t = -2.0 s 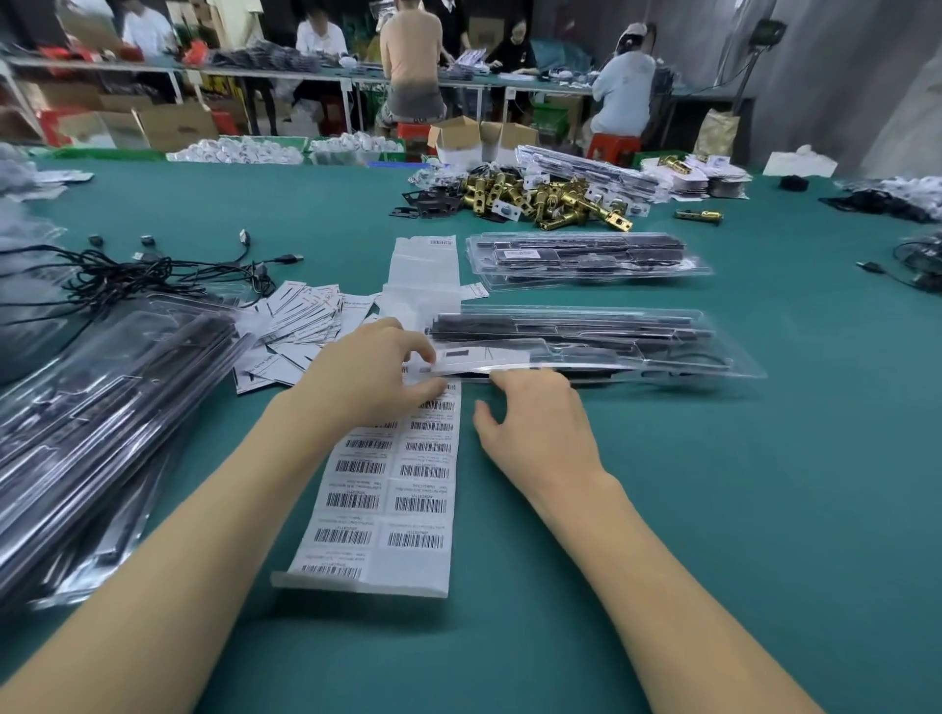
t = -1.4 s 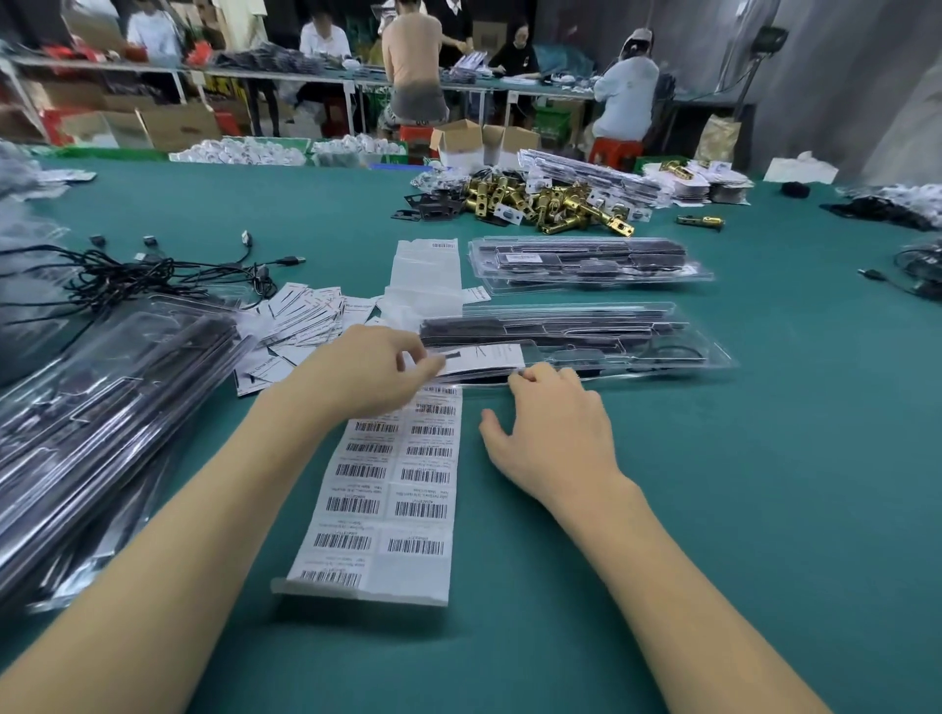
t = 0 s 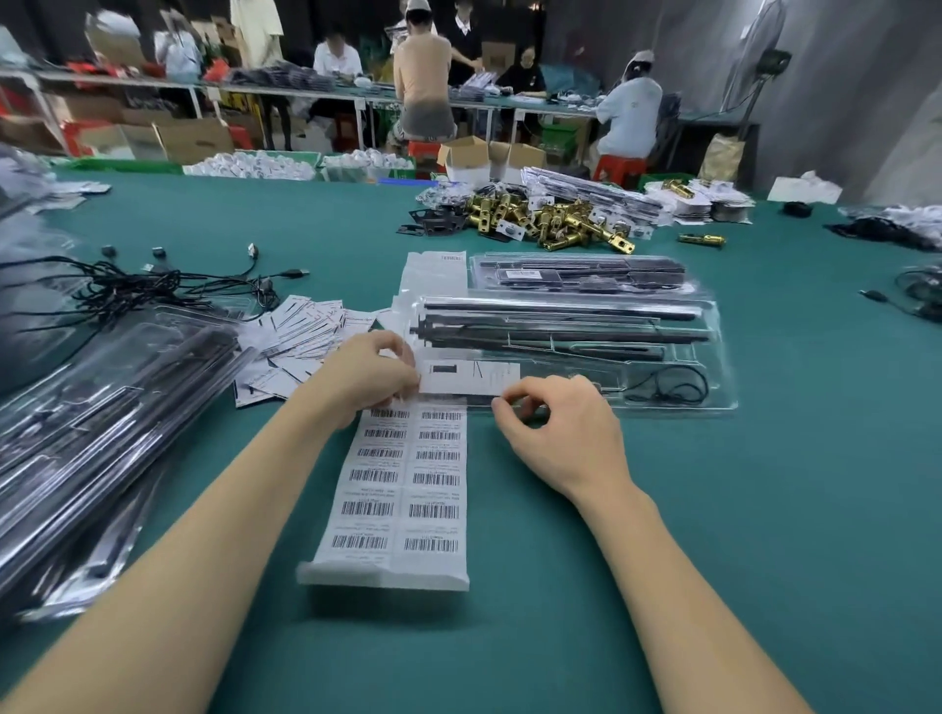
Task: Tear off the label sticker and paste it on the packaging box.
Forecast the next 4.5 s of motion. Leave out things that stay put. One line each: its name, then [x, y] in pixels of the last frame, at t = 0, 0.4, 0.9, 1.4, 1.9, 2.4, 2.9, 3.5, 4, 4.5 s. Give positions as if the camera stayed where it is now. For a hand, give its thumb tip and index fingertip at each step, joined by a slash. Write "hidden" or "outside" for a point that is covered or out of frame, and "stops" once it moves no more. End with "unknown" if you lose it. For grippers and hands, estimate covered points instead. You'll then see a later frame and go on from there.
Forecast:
clear plastic blister package with black rods and cable: [564, 350] [562, 346] [540, 349] [537, 352] [543, 369] [542, 381] stops
left hand: [407, 386]/[410, 373] [402, 392]/[404, 371] [402, 371]/[395, 358] [399, 374]/[398, 363] [451, 387]/[454, 349] [479, 404]/[479, 375] [491, 409]/[501, 364] [494, 406]/[481, 351] [498, 403]/[498, 356] [467, 401]/[469, 345]
right hand: [498, 396]/[502, 407] [528, 380]/[524, 400] [610, 367]/[636, 352] [544, 399]/[548, 369] [528, 402]/[544, 377] [508, 403]/[534, 385] [503, 416]/[529, 381] [497, 409]/[525, 354] [496, 408]/[518, 372] [524, 411]/[556, 355]

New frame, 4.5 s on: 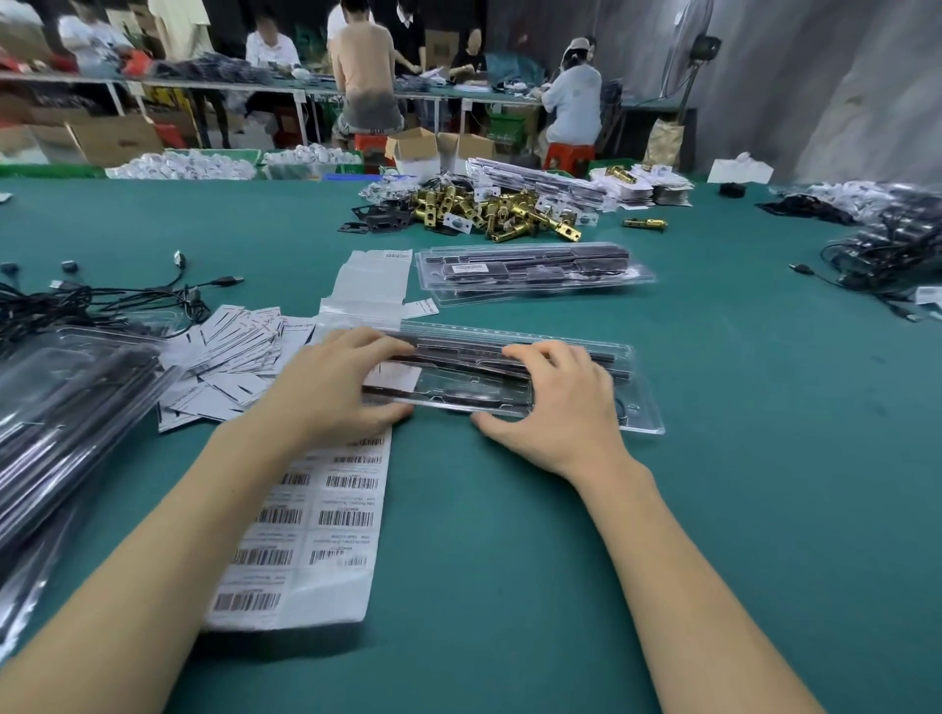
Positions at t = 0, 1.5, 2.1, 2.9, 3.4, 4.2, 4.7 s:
clear plastic blister package with black rods and cable: [483, 375] [480, 377] [483, 383] [476, 379] [460, 378] [489, 374] [498, 373]
left hand: [414, 404]/[414, 345] [411, 415]/[415, 365] [400, 371]/[405, 349] [390, 351]/[367, 329] [343, 338]/[307, 367] [323, 394]/[326, 375] [319, 400]/[338, 378]
right hand: [473, 410]/[502, 349] [464, 411]/[480, 376] [458, 395]/[486, 357] [479, 379]/[486, 353] [575, 359]/[590, 355] [506, 360]/[513, 364] [529, 339]/[527, 359]

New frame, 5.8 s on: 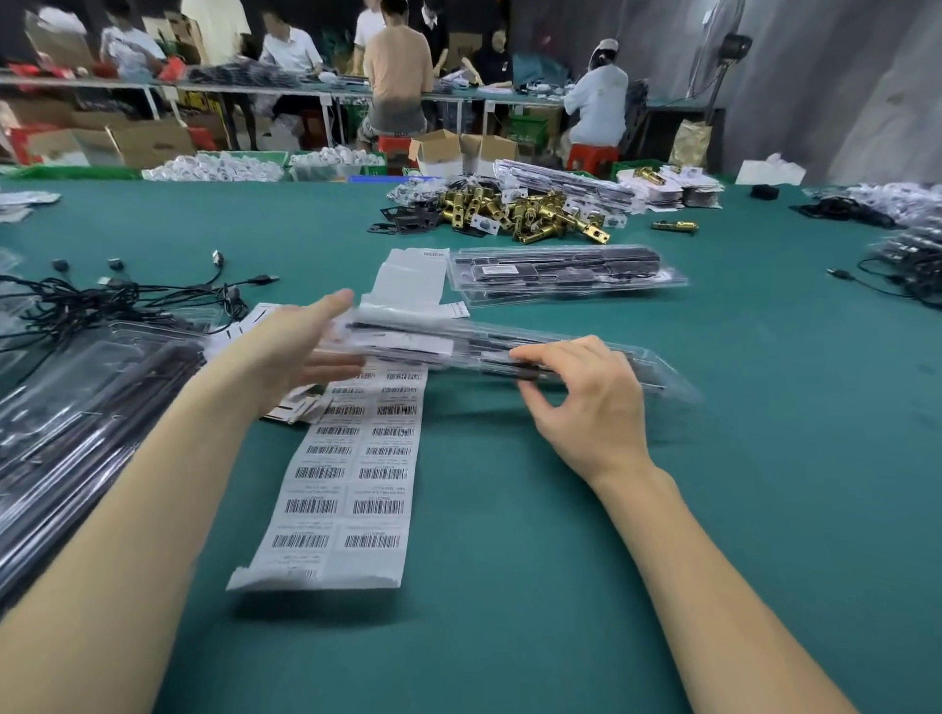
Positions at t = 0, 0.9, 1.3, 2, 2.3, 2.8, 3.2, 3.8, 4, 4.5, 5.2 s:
clear plastic blister package with black rods and cable: [503, 353] [500, 373] [497, 366] [481, 356] [509, 371] [516, 371] [511, 378] [506, 369] [484, 350] [465, 363] [481, 411]
left hand: [356, 295]/[342, 321] [469, 392]/[479, 379] [436, 376]/[451, 352] [365, 358]/[384, 341] [410, 394]/[436, 366] [439, 386]/[450, 354] [420, 395]/[440, 364] [388, 402]/[391, 314] [370, 349]/[305, 276] [446, 337]/[457, 360] [474, 389]/[476, 400]
right hand: [528, 381]/[520, 357] [514, 394]/[509, 373] [516, 386]/[512, 367] [557, 375]/[555, 359] [516, 403]/[508, 379] [543, 402]/[534, 385] [519, 409]/[519, 394] [521, 402]/[512, 361] [503, 350]/[502, 338] [477, 310]/[472, 320] [486, 376]/[485, 379]

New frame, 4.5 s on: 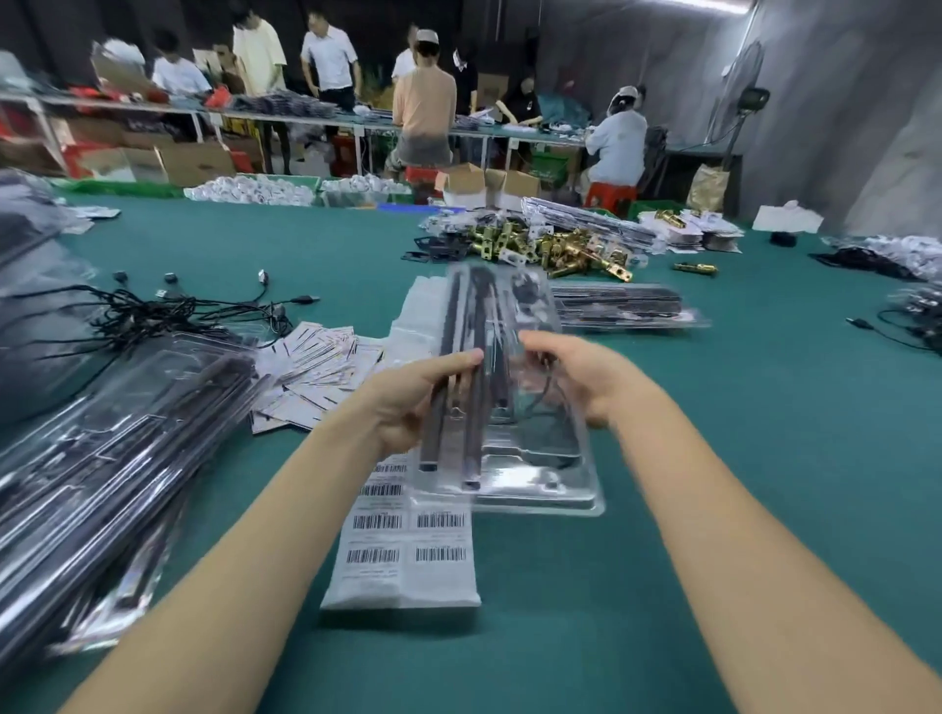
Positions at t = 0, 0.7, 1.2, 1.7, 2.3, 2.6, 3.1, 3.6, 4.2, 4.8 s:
clear plastic blister package with black rods and cable: [500, 390] [517, 437] [496, 430] [473, 424] [490, 419] [533, 405] [554, 397] [586, 388] [593, 388] [574, 396]
long white sheet of barcode labels: [391, 478] [391, 478] [391, 478] [391, 478] [391, 478] [391, 478] [391, 478] [391, 478] [445, 471] [406, 454]
left hand: [486, 365]/[494, 387] [508, 415]/[510, 426] [483, 395]/[486, 410] [453, 392]/[447, 368] [475, 389]/[463, 359] [451, 392]/[448, 397] [461, 389]/[451, 398] [451, 391]/[452, 395] [453, 396]/[454, 398] [448, 394]/[424, 403]
right hand: [514, 341]/[508, 350] [520, 404]/[518, 407] [541, 383]/[543, 389] [539, 376]/[537, 381] [520, 392]/[533, 391] [556, 388]/[571, 386] [566, 391]/[579, 390] [583, 389]/[587, 393] [583, 385]/[585, 393] [553, 408]/[551, 435]

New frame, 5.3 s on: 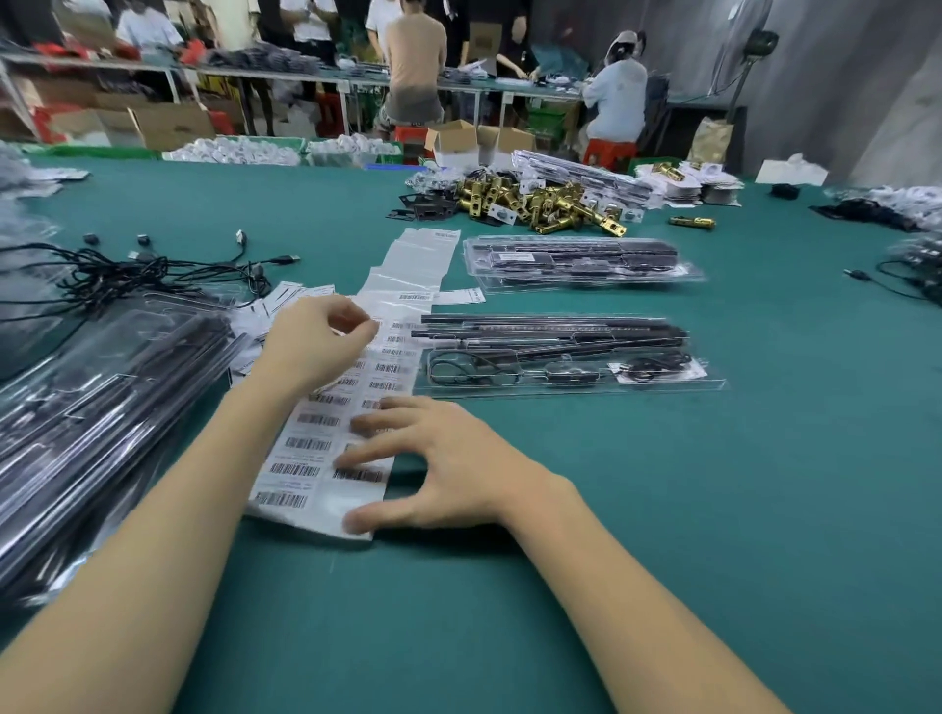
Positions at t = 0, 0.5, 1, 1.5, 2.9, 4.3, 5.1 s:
long white sheet of barcode labels: [361, 386] [400, 358] [400, 353] [403, 352] [398, 320] [394, 315] [405, 312]
left hand: [374, 323]/[372, 331] [395, 357]/[384, 346] [392, 385]/[362, 386] [414, 383]/[395, 355] [429, 396]/[404, 354] [422, 378]/[400, 341] [437, 380]/[409, 339]
right hand: [348, 509]/[337, 461] [435, 442]/[430, 414] [413, 438]/[424, 411] [424, 413]/[428, 382] [430, 381]/[435, 387] [437, 389]/[435, 371] [451, 368]/[448, 373]

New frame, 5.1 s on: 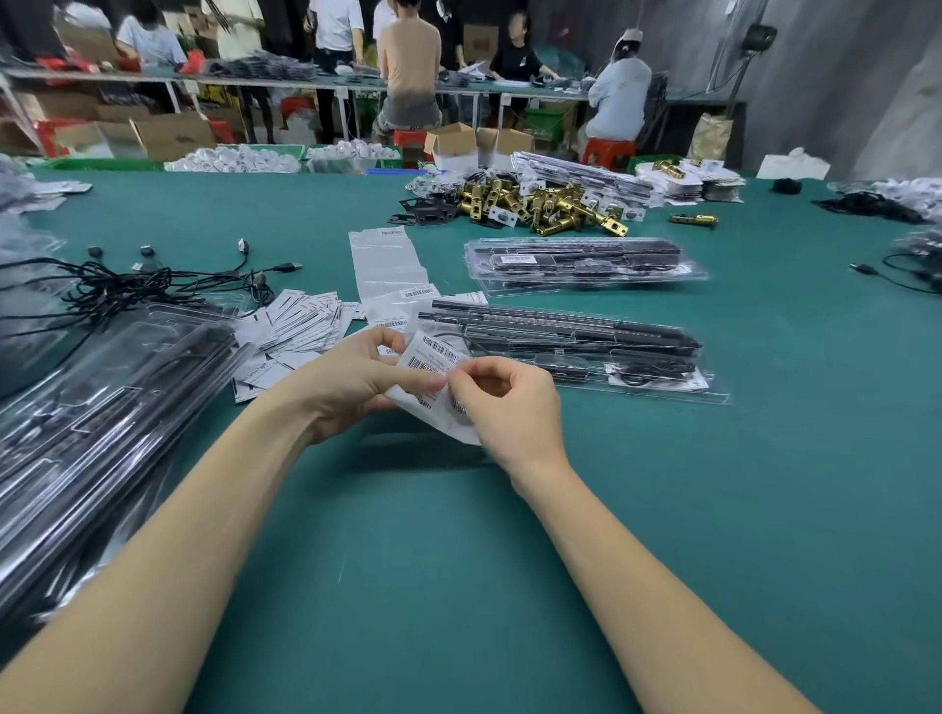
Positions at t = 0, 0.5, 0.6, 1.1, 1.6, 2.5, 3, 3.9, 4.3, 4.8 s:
clear plastic blister package with black rods and cable: [567, 347] [567, 347] [567, 347] [567, 347] [567, 347] [553, 353] stops
long white sheet of barcode labels: [408, 321] [419, 358] [416, 357] [400, 318] stops
small white barcode sticker: [461, 400] [461, 325] [491, 314] [470, 315] [475, 365] [520, 350] [481, 372] [480, 379] stops
left hand: [441, 387]/[412, 345] [385, 321]/[402, 385] [395, 347]/[396, 392] [485, 341]/[468, 339] [461, 379]/[465, 376] [481, 407]/[462, 376] [464, 404]/[456, 364] [464, 404]/[468, 397] stops
right hand: [455, 374]/[452, 379] [481, 341]/[484, 339] [508, 331]/[512, 330] [482, 342]/[493, 342] [486, 358]/[489, 352] [539, 338]/[542, 339] [495, 355]/[497, 354] [488, 361]/[493, 362] [501, 360]/[500, 357] [500, 388]/[485, 382]

